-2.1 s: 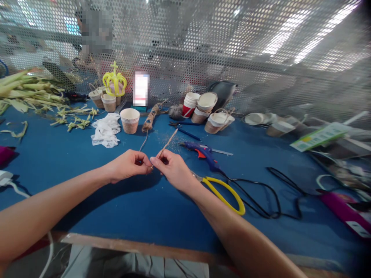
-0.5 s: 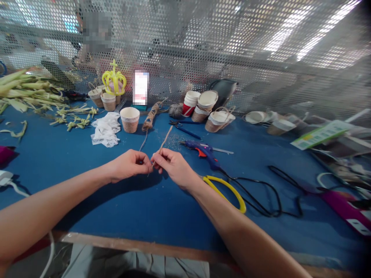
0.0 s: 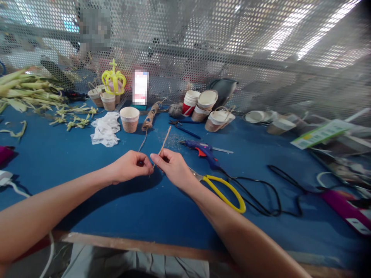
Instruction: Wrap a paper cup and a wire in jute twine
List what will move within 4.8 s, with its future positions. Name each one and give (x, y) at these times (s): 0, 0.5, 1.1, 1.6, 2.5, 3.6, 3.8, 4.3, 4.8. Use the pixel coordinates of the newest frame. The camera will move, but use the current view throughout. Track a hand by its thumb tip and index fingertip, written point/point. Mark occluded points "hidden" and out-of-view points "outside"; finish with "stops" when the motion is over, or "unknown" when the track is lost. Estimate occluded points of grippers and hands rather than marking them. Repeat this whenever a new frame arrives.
left hand: (152, 171)/(151, 173) (154, 168)/(151, 170) (154, 169)/(150, 172) (154, 166)/(150, 170) (155, 163)/(148, 168) (155, 166)/(151, 170) stops
right hand: (151, 155)/(161, 165) (153, 154)/(156, 161) (152, 158)/(157, 165) (151, 157)/(153, 162) (152, 155)/(155, 163) stops

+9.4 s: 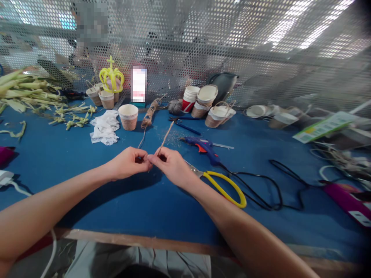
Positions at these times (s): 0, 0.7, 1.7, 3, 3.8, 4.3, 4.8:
twine-wrapped wire: (162, 144) (141, 134) (142, 129) (131, 125) (138, 126) (147, 137) (144, 142)
left hand: (154, 164)/(147, 169) (151, 151)/(146, 155) (149, 152)/(144, 156) (147, 143)/(141, 146) (150, 149)/(145, 152) (158, 159)/(153, 163) (154, 154)/(151, 164)
right hand: (149, 155)/(155, 163) (150, 157)/(152, 163) (149, 160)/(152, 166) (207, 133)/(211, 138) (204, 146)/(209, 150) (158, 166)/(159, 174) (168, 158)/(168, 164)

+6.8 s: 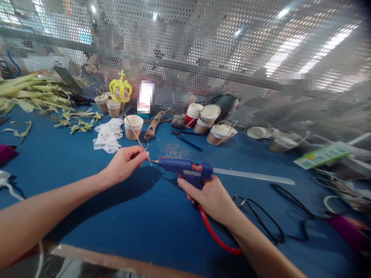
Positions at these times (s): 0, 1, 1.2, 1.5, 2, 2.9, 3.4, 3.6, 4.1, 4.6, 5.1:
twine-wrapped wire: (139, 141) (138, 139) (138, 139) (136, 139) (138, 139) (137, 138) (137, 139) (140, 141) (135, 138) (136, 138) (147, 149)
blue hot glue gun: (190, 170) (189, 171) (189, 171) (189, 171) (192, 170) (191, 169) (189, 169) (198, 163) (220, 151) (214, 156) (215, 166)
left hand: (148, 154)/(145, 163) (147, 152)/(145, 161) (146, 151)/(144, 161) (146, 151)/(145, 159) (146, 152)/(145, 161) (145, 150)/(145, 160) (146, 150)/(145, 159) (147, 152)/(146, 162) (146, 149)/(145, 159) (146, 151)/(145, 160) (154, 163)/(149, 174)
right hand: (178, 179)/(180, 182) (178, 179)/(178, 181) (179, 180)/(177, 179) (179, 180)/(177, 177) (181, 179)/(180, 179) (180, 179)/(181, 180) (180, 179)/(187, 188) (185, 172)/(187, 181) (206, 158)/(210, 163) (210, 158)/(218, 168) (195, 160)/(193, 161)

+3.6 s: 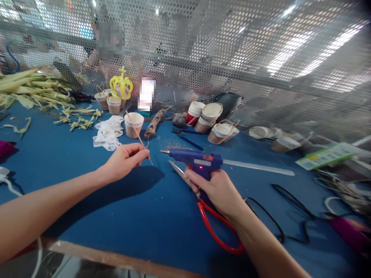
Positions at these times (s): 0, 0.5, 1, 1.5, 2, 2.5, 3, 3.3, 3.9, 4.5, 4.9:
twine-wrapped wire: (140, 138) (135, 135) (137, 135) (147, 146) (162, 168) (176, 169) (181, 168) (179, 170) (180, 167) (180, 166) (176, 165)
blue hot glue gun: (199, 161) (222, 150) (216, 155) (217, 165) stops
left hand: (147, 150)/(146, 160) (146, 147)/(145, 157) (146, 148)/(145, 158) (154, 162)/(149, 172) (163, 191)/(161, 198) (164, 186)/(156, 195) (161, 180)/(159, 184) (161, 181)/(160, 185) (160, 180)/(161, 180) (161, 182)/(160, 183) (162, 182)/(153, 190)
right hand: (185, 171)/(187, 180) (207, 157)/(211, 162) (211, 157)/(219, 167) (195, 159)/(194, 159) (153, 179)/(159, 176) (162, 179)/(167, 179) (167, 174)/(169, 175) (165, 174)/(169, 177) (167, 170)/(172, 176) (164, 172)/(170, 177) (157, 175)/(163, 179)

